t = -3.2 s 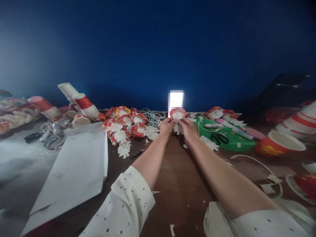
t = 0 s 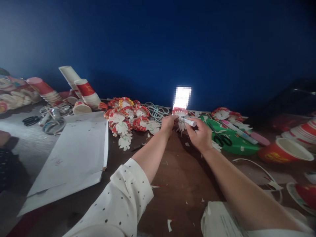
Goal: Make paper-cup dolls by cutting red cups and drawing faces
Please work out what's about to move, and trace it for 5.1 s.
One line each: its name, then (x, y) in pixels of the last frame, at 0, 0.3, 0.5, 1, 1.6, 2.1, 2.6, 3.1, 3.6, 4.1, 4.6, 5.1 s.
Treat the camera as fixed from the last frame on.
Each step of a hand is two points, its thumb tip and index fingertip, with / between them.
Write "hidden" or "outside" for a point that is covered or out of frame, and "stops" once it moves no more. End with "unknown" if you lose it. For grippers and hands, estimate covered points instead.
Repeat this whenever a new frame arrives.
white stapler: (189, 122) (189, 122) (190, 122) (193, 122) (194, 121) (193, 122) stops
right hand: (187, 124)/(188, 119) (188, 124)/(189, 118) (188, 121)/(191, 119) (190, 120)/(193, 120) (191, 119)/(193, 120) (191, 120)/(193, 119) (189, 121)/(191, 121) (192, 122)/(193, 120) (193, 121)/(194, 122) (194, 121)/(196, 122) (201, 118)/(202, 122) (190, 123)/(192, 123)

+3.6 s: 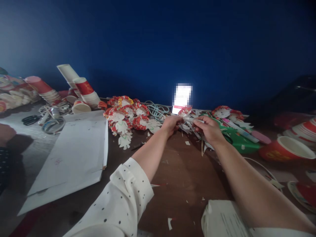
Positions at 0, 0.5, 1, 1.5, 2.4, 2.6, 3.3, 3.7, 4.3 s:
red and white paper-cup doll: (186, 115) (187, 116) (185, 114) (180, 114) stops
white stapler: (196, 123) (195, 124) (196, 124) (194, 122) (191, 124) (191, 125) (190, 124) (188, 125) (188, 127)
left hand: (183, 118)/(183, 119) (184, 120)/(184, 121) (181, 115)/(184, 116) (175, 118)/(176, 121) stops
right hand: (193, 120)/(194, 121) (194, 120)/(196, 120) (201, 116)/(203, 120) (190, 122)/(192, 122) (188, 126)/(193, 129) (188, 127)/(193, 129) (187, 127)/(191, 129) (185, 128)/(190, 129) (186, 130)/(189, 131)

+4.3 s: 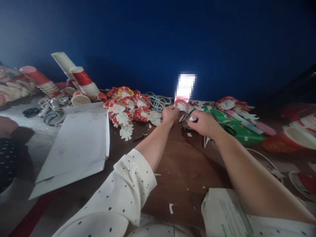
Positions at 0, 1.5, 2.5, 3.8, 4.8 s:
red and white paper-cup doll: (182, 107) (182, 107) (183, 108) (182, 107) (189, 103)
white stapler: (191, 118) (195, 119) (196, 122) (192, 126) (224, 135)
left hand: (177, 110)/(179, 112) (178, 111)/(179, 113) (178, 111)/(180, 113) (178, 111)/(180, 113) (186, 104)/(186, 105)
right hand: (188, 122)/(191, 122) (190, 120)/(195, 122) (190, 124)/(193, 123) (186, 129)/(182, 125) (191, 111)/(190, 111)

